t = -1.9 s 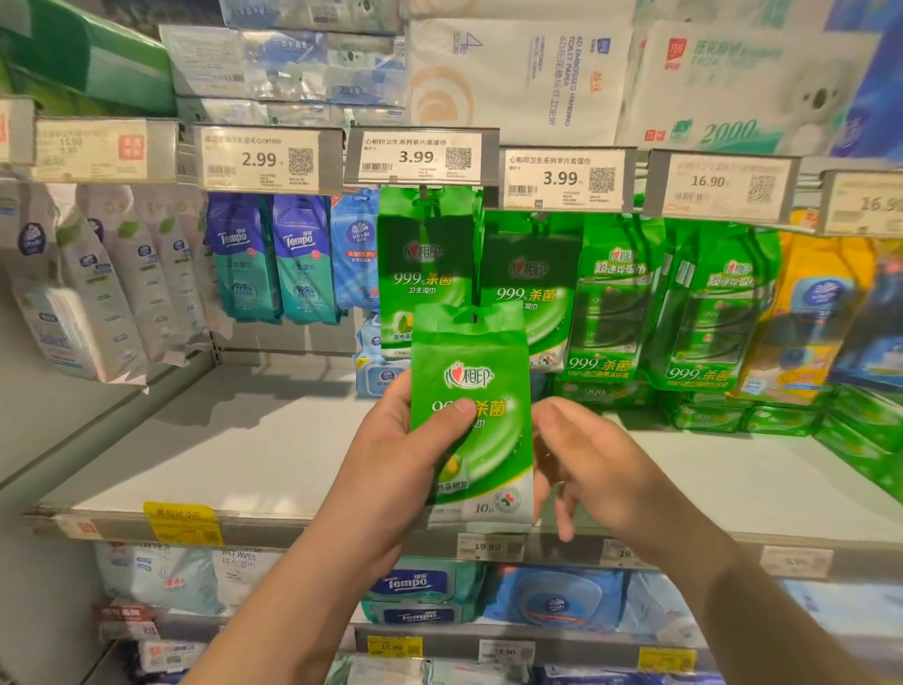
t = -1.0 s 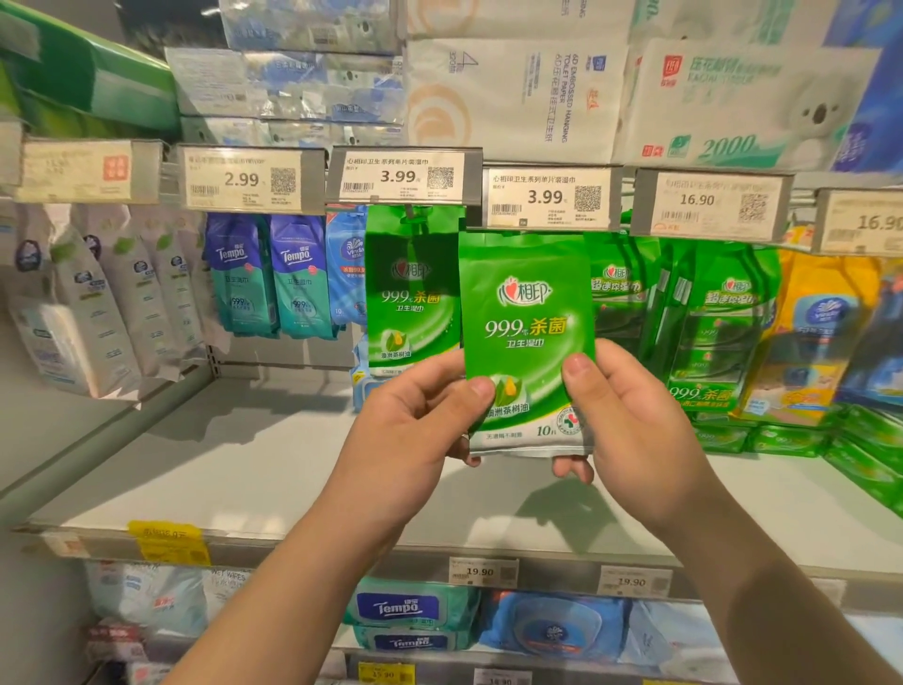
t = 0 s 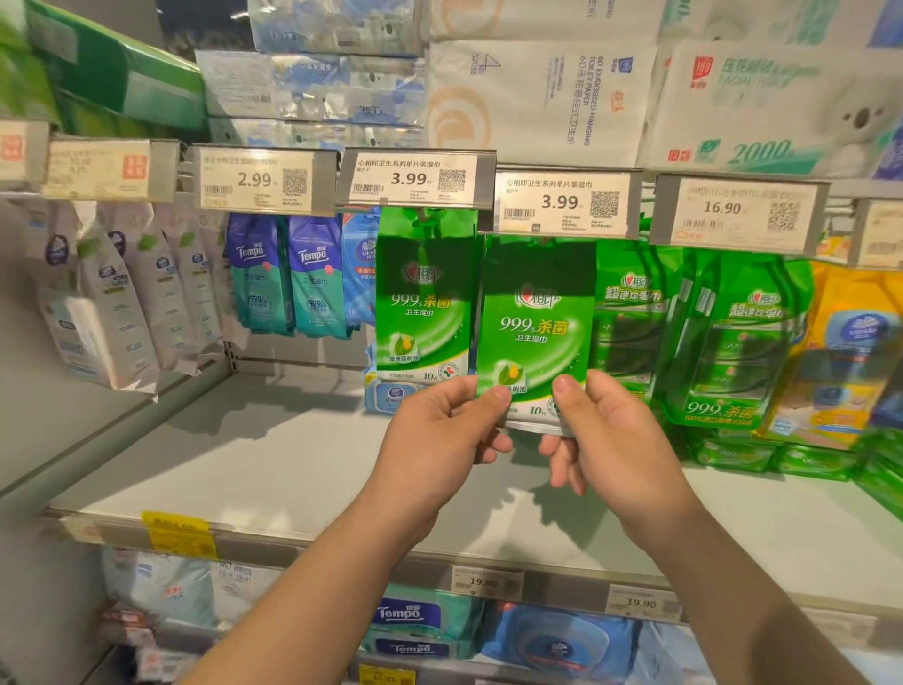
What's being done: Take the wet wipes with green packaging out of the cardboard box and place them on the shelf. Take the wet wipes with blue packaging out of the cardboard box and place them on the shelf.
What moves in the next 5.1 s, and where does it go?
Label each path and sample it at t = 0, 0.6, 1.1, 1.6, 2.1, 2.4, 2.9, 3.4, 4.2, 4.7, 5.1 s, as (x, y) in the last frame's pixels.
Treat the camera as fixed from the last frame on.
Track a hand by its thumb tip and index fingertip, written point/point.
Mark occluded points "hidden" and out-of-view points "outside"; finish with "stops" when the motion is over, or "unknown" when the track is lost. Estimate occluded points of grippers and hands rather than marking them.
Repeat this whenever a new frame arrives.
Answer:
left hand: (504, 394)/(508, 408) (461, 453)/(470, 447) outside/(233, 613) unknown
right hand: (555, 382)/(559, 416) (533, 459)/(524, 487) (331, 614)/(321, 569) unknown

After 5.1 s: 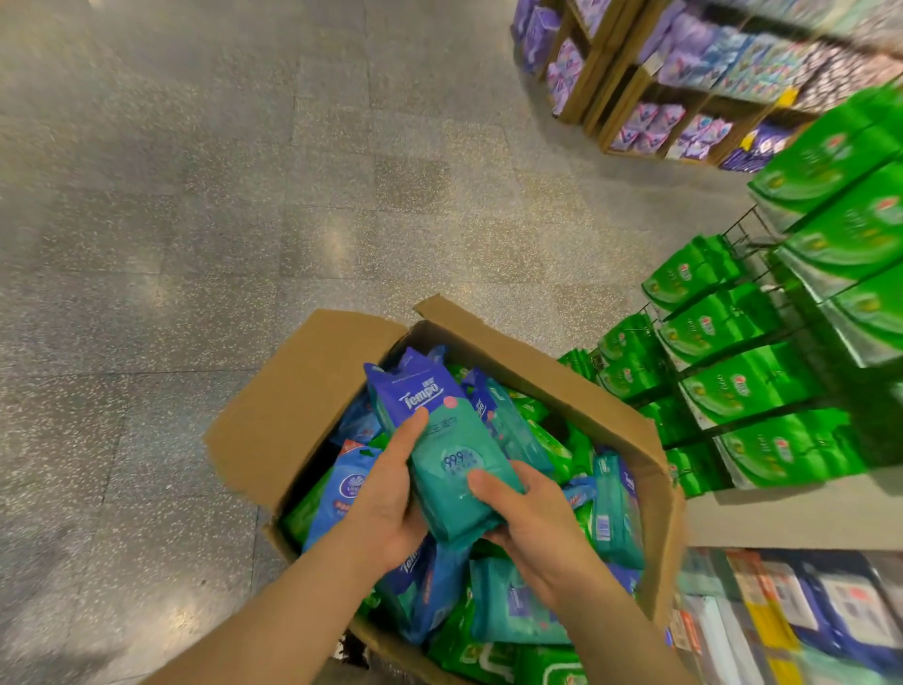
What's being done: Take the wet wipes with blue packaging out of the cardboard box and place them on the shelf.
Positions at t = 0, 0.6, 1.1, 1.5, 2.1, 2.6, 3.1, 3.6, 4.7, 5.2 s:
blue and teal Tempo wipes pack: (444, 449) (393, 459) (416, 482) (481, 508) hidden hidden hidden hidden hidden hidden
blue and teal Tempo wipes pack: (505, 421) (492, 432) (513, 431) (565, 466) (594, 552) (518, 552) (498, 566) (476, 551) (460, 554) hidden
blue and teal Tempo wipes pack: (529, 603) (529, 603) (529, 603) (529, 603) (529, 603) (553, 599) (556, 593) (548, 589) (505, 514) (502, 491)
left hand: (435, 418)/(470, 430) (389, 446)/(397, 434) (410, 458)/(412, 452) (477, 451)/(496, 460) (588, 530)/(557, 501) (480, 497)/(499, 501) (470, 511)/(483, 501) (453, 501)/(467, 504) (484, 459)/(498, 472) (475, 430)/(531, 460)
right hand: (466, 479)/(469, 471) (493, 441)/(532, 441) (516, 444)/(548, 442) (565, 488)/(571, 482) (597, 566)/(589, 555) (602, 605)/(603, 623) (584, 583)/(645, 594) (539, 592)/(587, 603) (530, 472)/(521, 459) (613, 506)/(629, 499)

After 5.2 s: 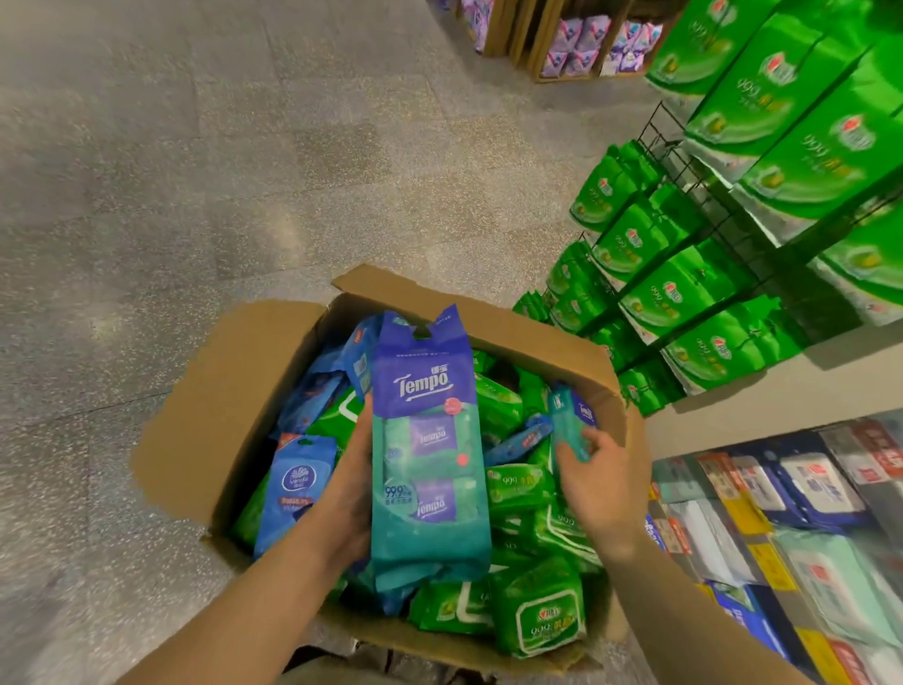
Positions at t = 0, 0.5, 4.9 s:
blue and teal Tempo wipes pack: (427, 452) (407, 461) hidden
blue and teal Tempo wipes pack: (571, 424) (570, 423) outside
left hand: (380, 397)/(430, 415) (358, 409)/(396, 424) outside
right hand: (561, 440)/(579, 430) (532, 457)/(584, 437) outside

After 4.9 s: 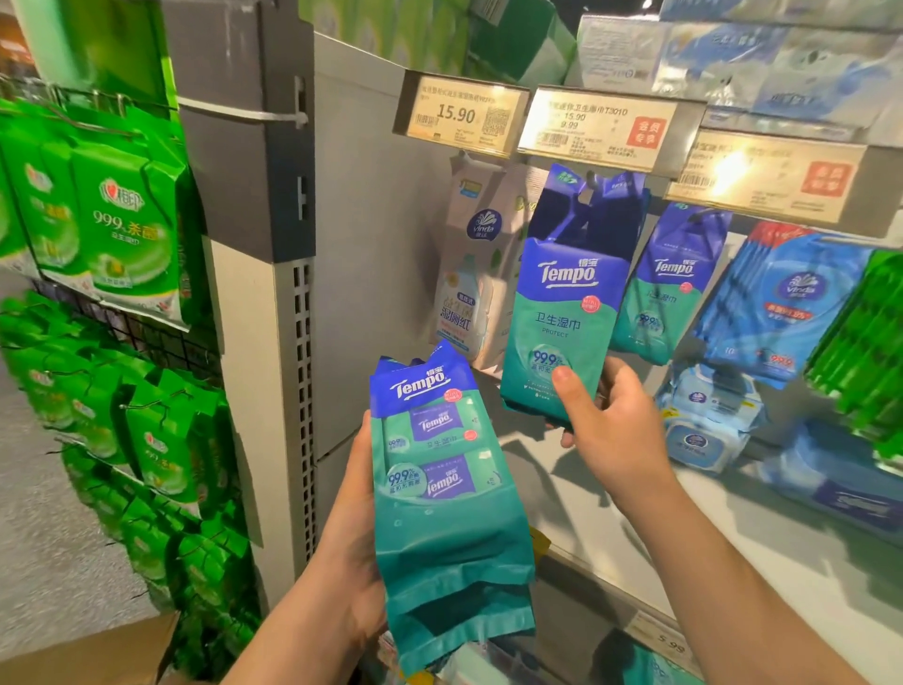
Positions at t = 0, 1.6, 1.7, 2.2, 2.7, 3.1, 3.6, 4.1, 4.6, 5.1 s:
blue and teal Tempo wipes pack: (463, 624) (483, 646) (489, 657) (514, 648) hidden hidden hidden hidden hidden hidden
blue and teal Tempo wipes pack: (456, 576) (475, 600) (480, 605) (505, 601) (507, 603) (533, 639) (462, 544) (474, 611) (504, 630) (512, 526)
blue and teal Tempo wipes pack: (444, 466) (453, 483) (455, 486) (484, 486) (532, 489) (495, 512) (560, 477) (465, 502) (485, 504) (615, 436)
blue and teal Tempo wipes pack: (569, 297) (596, 272) (594, 270) (625, 289) stops
left hand: (377, 405)/(456, 448) (398, 441)/(466, 471) (415, 445)/(474, 485) (425, 448)/(483, 491) (474, 444)/(525, 461) (465, 474)/(500, 514) (482, 481)/(445, 496) (476, 483)/(430, 496) (483, 476)/(493, 485) (506, 458)/(517, 465)
right hand: (562, 367)/(575, 365) (601, 319)/(613, 342) (601, 342)/(605, 357) (544, 408)/(541, 412) (519, 501)/(542, 414) (533, 455)/(531, 452) (564, 428)/(567, 431) (452, 489)/(459, 448) (516, 471)/(516, 515) (672, 449)/(624, 455)

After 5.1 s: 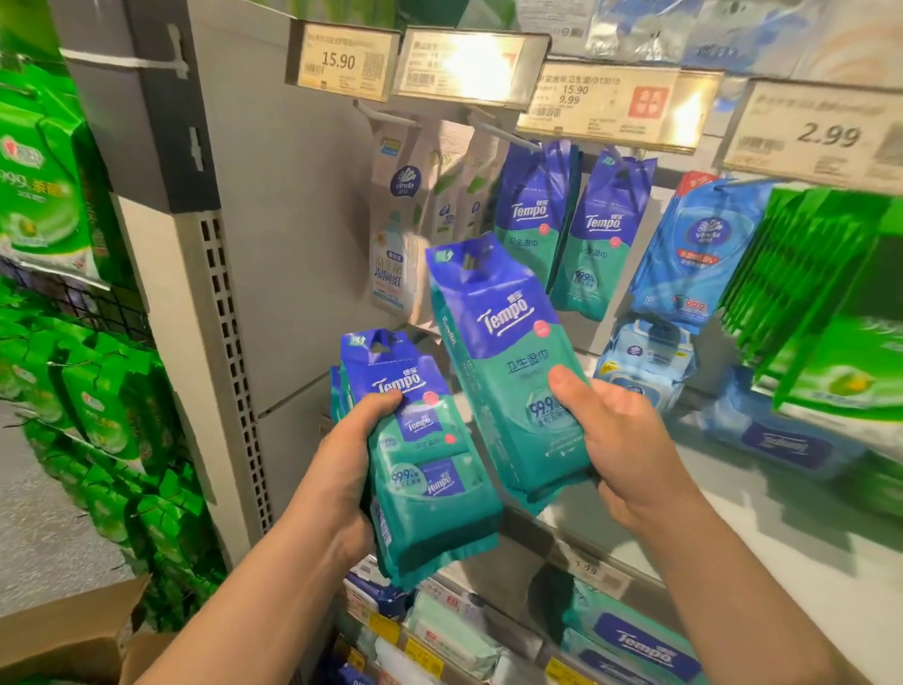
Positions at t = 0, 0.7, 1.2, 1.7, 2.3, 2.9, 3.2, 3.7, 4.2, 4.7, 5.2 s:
blue and teal Tempo wipes pack: (420, 459) (428, 458) (421, 465) (428, 460) (448, 476) (436, 448) (431, 446) (444, 447) (443, 433) stops
blue and teal Tempo wipes pack: (511, 370) (596, 270) (599, 272) (581, 263) (624, 272) (553, 251) (530, 264) (575, 260) (542, 283) (553, 258) (570, 255)
left hand: (411, 395)/(431, 406) (418, 394)/(437, 412) (411, 402)/(426, 422) (420, 401)/(429, 421) (436, 416)/(444, 432) (421, 391)/(444, 405) (416, 389)/(444, 400) (431, 395)/(452, 405) (431, 380)/(455, 389) (435, 384)/(457, 391) (440, 382)/(456, 388)
right hand: (553, 376)/(525, 390) (641, 292)/(635, 306) (640, 296)/(629, 314) (617, 301)/(628, 301) (629, 297)/(626, 319) (613, 288)/(622, 296) (604, 310)/(617, 314) (633, 282)/(631, 309) (604, 322)/(610, 332) (621, 311)/(632, 303) (635, 285)/(626, 318)

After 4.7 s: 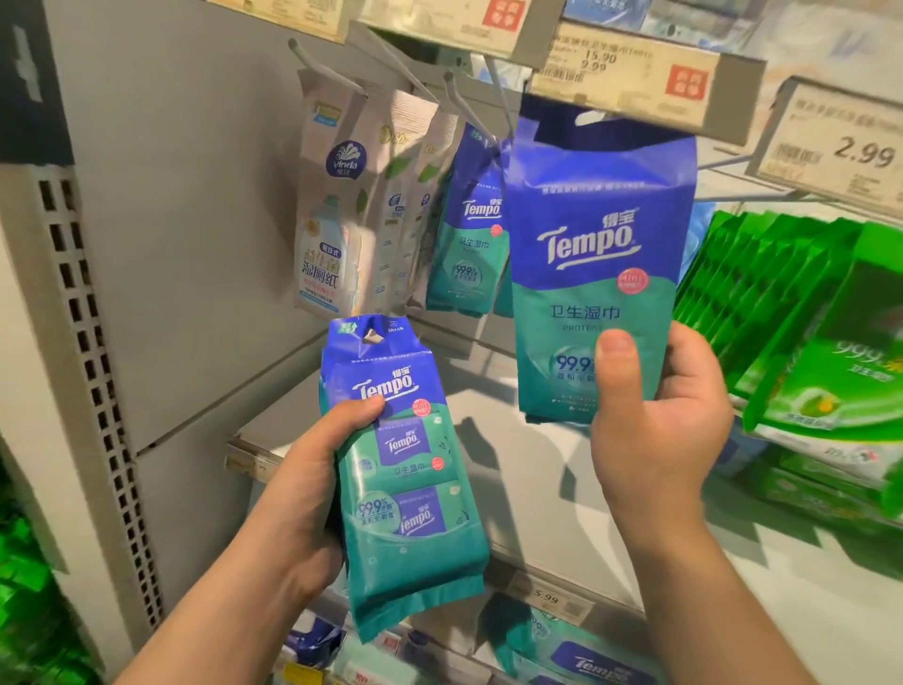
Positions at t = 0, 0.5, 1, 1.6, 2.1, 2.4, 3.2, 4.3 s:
blue and teal Tempo wipes pack: hidden hidden hidden hidden hidden hidden (334, 453) (381, 479)
blue and teal Tempo wipes pack: (402, 470) (405, 469) (400, 463) (390, 468) (391, 479) (397, 482) (412, 448) (489, 357)
blue and teal Tempo wipes pack: (597, 268) (596, 265) (558, 267) (550, 250) (550, 248) (550, 234) stops
left hand: (393, 411)/(415, 415) (395, 405)/(414, 412) (388, 401)/(412, 411) (381, 409)/(405, 420) (380, 423)/(403, 432) (399, 429)/(410, 432) (380, 401)/(394, 405) (388, 440)/(387, 432)
right hand: (622, 329)/(626, 320) (626, 300)/(605, 333) (540, 335)/(566, 342) (556, 302)/(560, 322) (552, 311)/(557, 337) (523, 359)/(520, 373) (398, 506)/(440, 405) (493, 399)/(480, 367)

